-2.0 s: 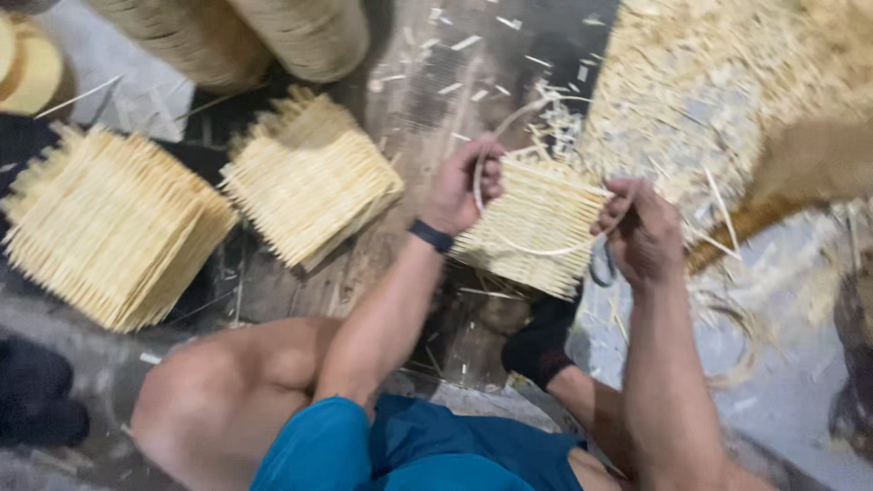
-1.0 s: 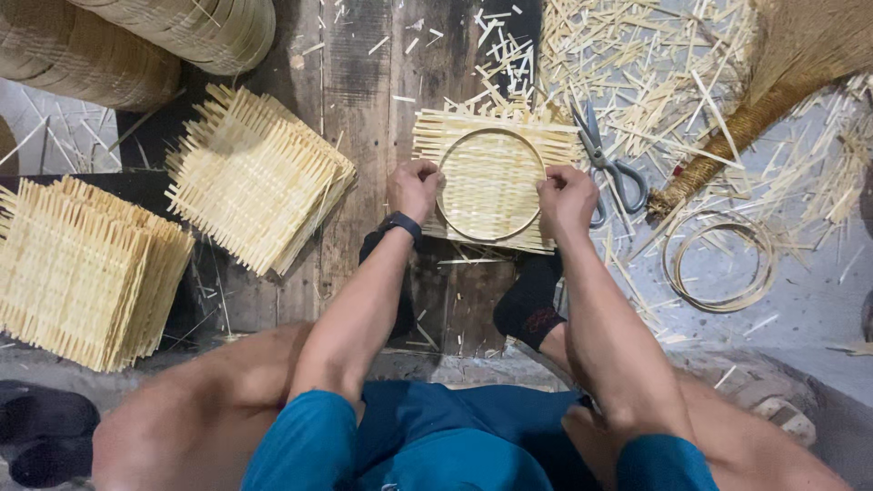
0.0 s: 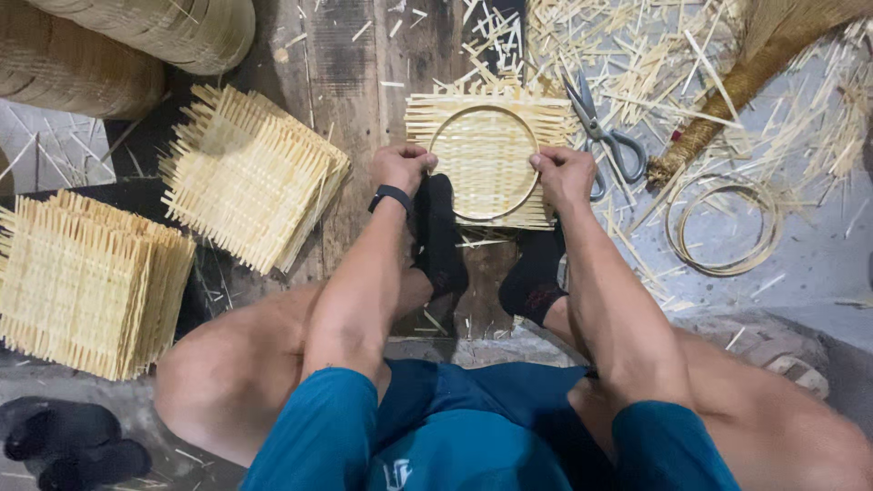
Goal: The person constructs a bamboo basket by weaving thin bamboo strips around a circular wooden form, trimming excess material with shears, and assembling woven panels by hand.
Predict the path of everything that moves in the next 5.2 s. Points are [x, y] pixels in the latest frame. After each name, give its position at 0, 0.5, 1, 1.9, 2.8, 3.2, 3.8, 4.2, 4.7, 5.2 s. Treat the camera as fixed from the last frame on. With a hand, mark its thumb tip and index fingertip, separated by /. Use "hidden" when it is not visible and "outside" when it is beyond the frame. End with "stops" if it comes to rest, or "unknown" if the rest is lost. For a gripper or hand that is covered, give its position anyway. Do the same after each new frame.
woven bamboo panel: [487, 160] [487, 160] [486, 145] [489, 148] [487, 146] [485, 146] [470, 148] [476, 151] stops
round dark wooden form: hidden hidden hidden hidden hidden [477, 122] [469, 141] [472, 146] [475, 145] [477, 152]
large metal shears: [597, 132] [597, 132] [597, 132] [597, 132] [597, 132] [597, 132] [588, 153] [567, 172] [557, 146] [537, 137]
left hand: [431, 158]/[424, 155] [431, 166]/[424, 160] [475, 108]/[471, 94] [476, 110]/[476, 103] [488, 109]/[472, 94] [485, 170]/[490, 146] [504, 153]/[469, 109] [493, 182]/[498, 129] [504, 168]/[484, 104] [491, 191]/[506, 124]
right hand: [536, 158]/[542, 150] [533, 163]/[538, 157] [438, 220]/[451, 155] [449, 220]/[447, 177] [533, 79]/[517, 94] [688, 130]/[673, 144] [588, 189]/[598, 177] [562, 185]/[587, 174] [560, 161]/[592, 148] [552, 160]/[575, 136]

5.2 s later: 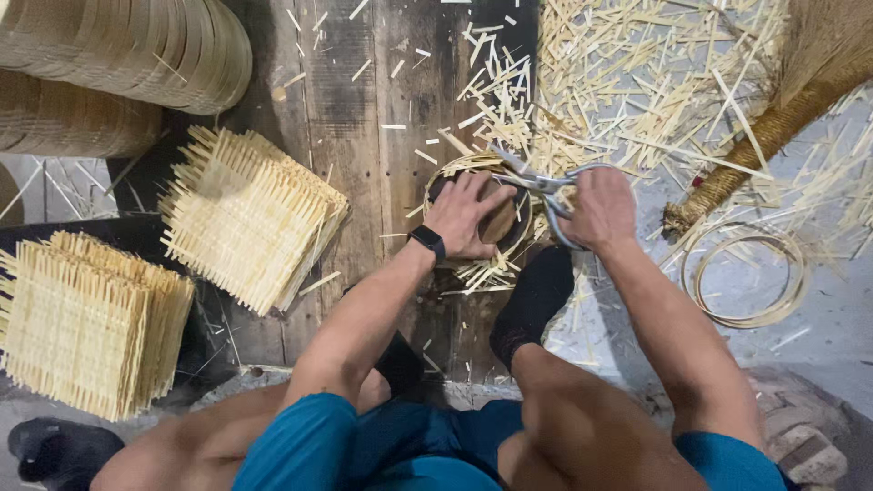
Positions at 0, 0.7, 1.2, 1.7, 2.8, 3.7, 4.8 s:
large metal shears: [546, 185] [557, 186] [553, 185] [555, 187] [552, 188] [566, 188] [622, 167]
left hand: [491, 247]/[508, 182] [493, 242]/[507, 185] [501, 255]/[525, 200] [514, 229]/[484, 174] [496, 236]/[503, 176] [487, 242]/[508, 185] [500, 171]/[491, 169]
right hand: [560, 211]/[586, 188] [574, 212]/[596, 188] [560, 207]/[593, 182] [567, 211]/[592, 184] [555, 212]/[587, 187] [579, 211]/[599, 189] [522, 212]/[525, 214]

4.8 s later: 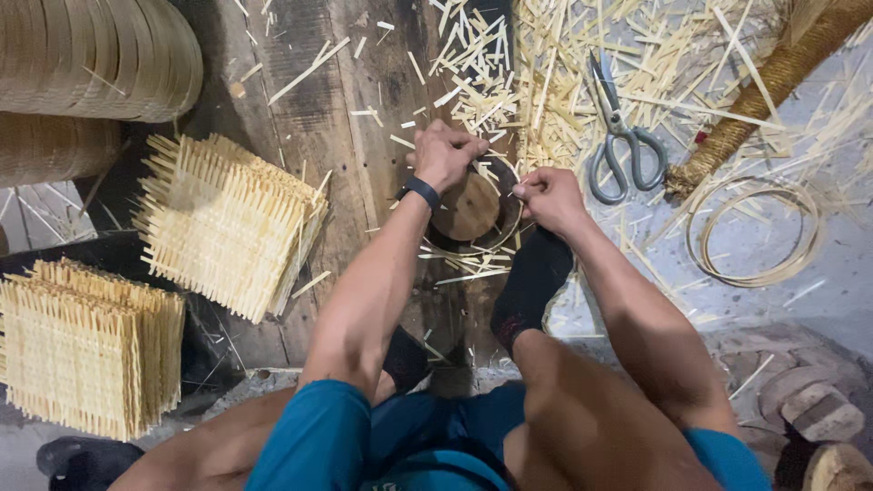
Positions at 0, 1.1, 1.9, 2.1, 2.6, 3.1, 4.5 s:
thin bamboo hoop: [472, 203] [465, 194] [462, 186] [473, 169] [492, 165] [400, 150] hidden
woven bamboo panel: hidden hidden hidden [472, 161] [488, 157] [400, 150] hidden
round dark wooden form: [471, 203] [464, 191] [465, 184] [482, 183] [500, 181] [525, 208] [527, 183]
left hand: [486, 144]/[477, 142] [415, 187]/[413, 183] [438, 216]/[443, 210] [443, 216]/[427, 185] [455, 183]/[458, 156] [408, 138]/[380, 109] outside
right hand: [515, 186]/[519, 187] [512, 199]/[523, 195] [509, 205]/[517, 208] [490, 216]/[529, 166] [488, 214]/[534, 163] [554, 216]/[541, 203] [549, 196]/[541, 175]

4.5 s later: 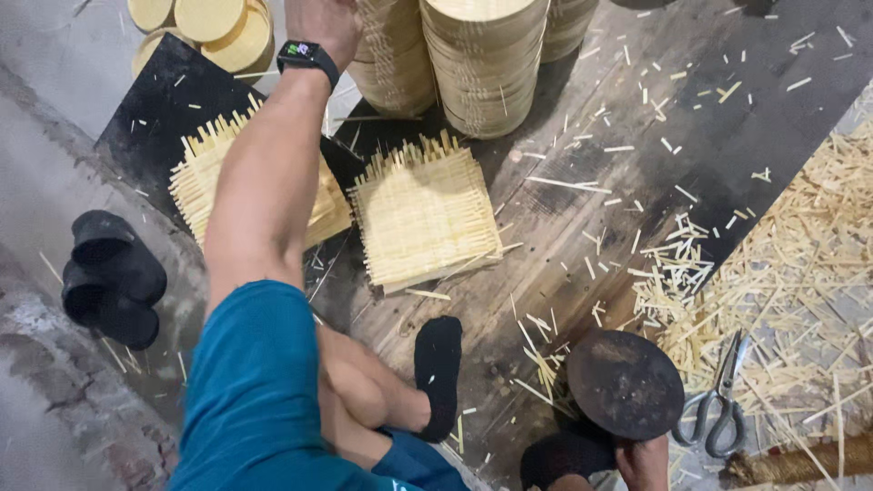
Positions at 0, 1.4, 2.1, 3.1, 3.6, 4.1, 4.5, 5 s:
round dark wooden form: [625, 385] [617, 332] [609, 326] hidden hidden hidden hidden hidden
woven bamboo panel: [424, 214] [432, 210] [434, 210] [621, 329] [611, 329] [606, 348] stops
left hand: [359, 5]/[356, 7] [429, 279]/[427, 246] [389, 236]/[387, 234] [568, 307]/[570, 291] [560, 306]/[557, 287] [608, 293]/[626, 287] [599, 336]/[617, 287] [604, 332]/[623, 294]
right hand: [637, 407]/[636, 387] [630, 379]/[628, 369] [618, 394]/[614, 385] [679, 373]/[665, 364] [642, 371]/[651, 368] [699, 370]/[728, 365] [678, 337]/[681, 335] [672, 343]/[674, 343]

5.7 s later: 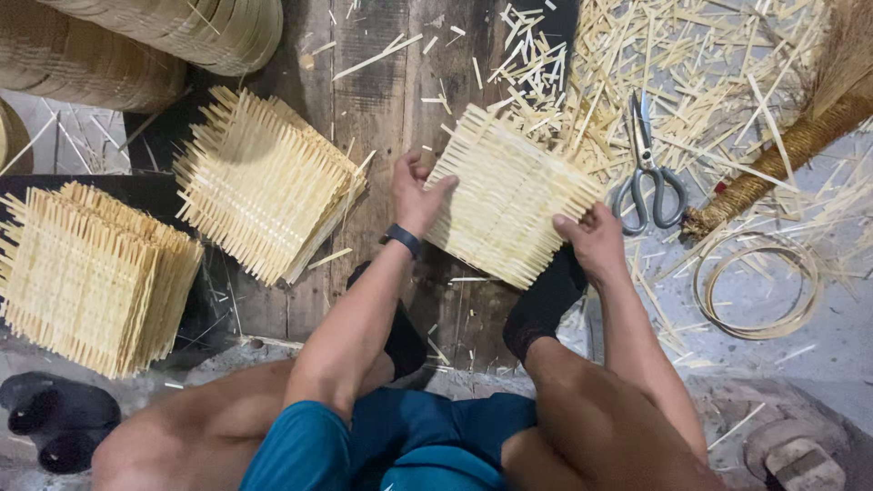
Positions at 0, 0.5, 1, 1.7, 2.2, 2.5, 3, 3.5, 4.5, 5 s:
thin bamboo hoop: hidden hidden hidden hidden hidden hidden hidden [606, 358] [539, 231] [528, 247]
left hand: [455, 179]/[422, 159] [445, 187]/[433, 185] [480, 237]/[456, 240] [478, 245]/[475, 248] [464, 247]/[464, 248] [483, 262]/[477, 264] [593, 218]/[597, 209] [542, 268]/[538, 273] [444, 153]/[461, 175] [464, 159]/[448, 187]
right hand: [560, 219]/[573, 202] [552, 209]/[554, 195] [551, 199]/[557, 192] [549, 200]/[559, 191] [685, 256]/[689, 252] [682, 321]/[680, 321] [712, 345]/[711, 333] [583, 302]/[599, 292] [686, 188]/[633, 178] [616, 195]/[622, 238]

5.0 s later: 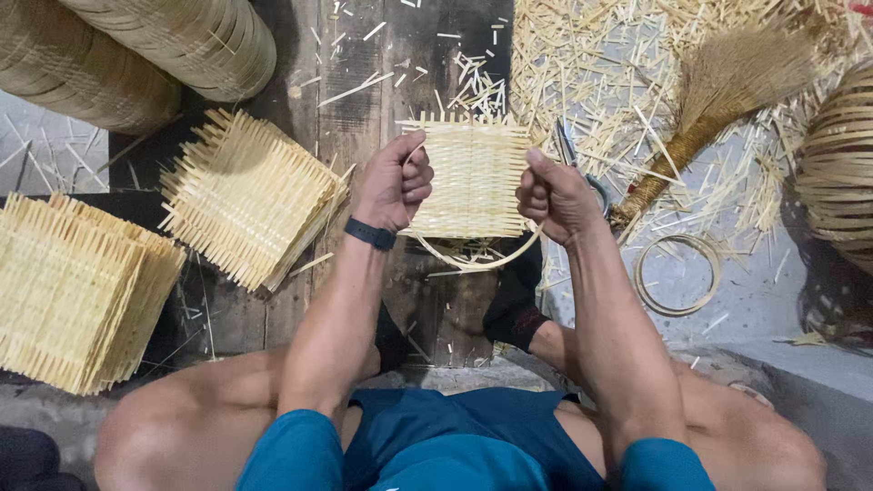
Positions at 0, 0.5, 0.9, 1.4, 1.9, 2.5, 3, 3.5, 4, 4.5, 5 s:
woven bamboo panel: [464, 177] [464, 177] [464, 177] [464, 177] [464, 177] [464, 177] [474, 174] [474, 177] [474, 196] [471, 193] [473, 179]
thin bamboo hoop: [473, 202] [461, 172] [457, 189] [455, 192] [459, 196] [459, 198] [468, 190] [468, 193] [469, 208] [467, 207] [465, 196]
left hand: [418, 136]/[407, 156] [389, 136]/[393, 159] [408, 188]/[401, 182] [410, 197]/[401, 187] [411, 200]/[404, 194] [415, 198]/[405, 195] [467, 154]/[465, 149] stops
right hand: [530, 153]/[539, 186] [544, 148]/[534, 187] [506, 182]/[509, 178] [503, 184]/[507, 178] [508, 185]/[512, 179] [503, 193]/[507, 185] [439, 251]/[437, 206] [436, 251]/[437, 207] [467, 258]/[467, 263] [457, 261]/[459, 279] [435, 251]/[437, 210]

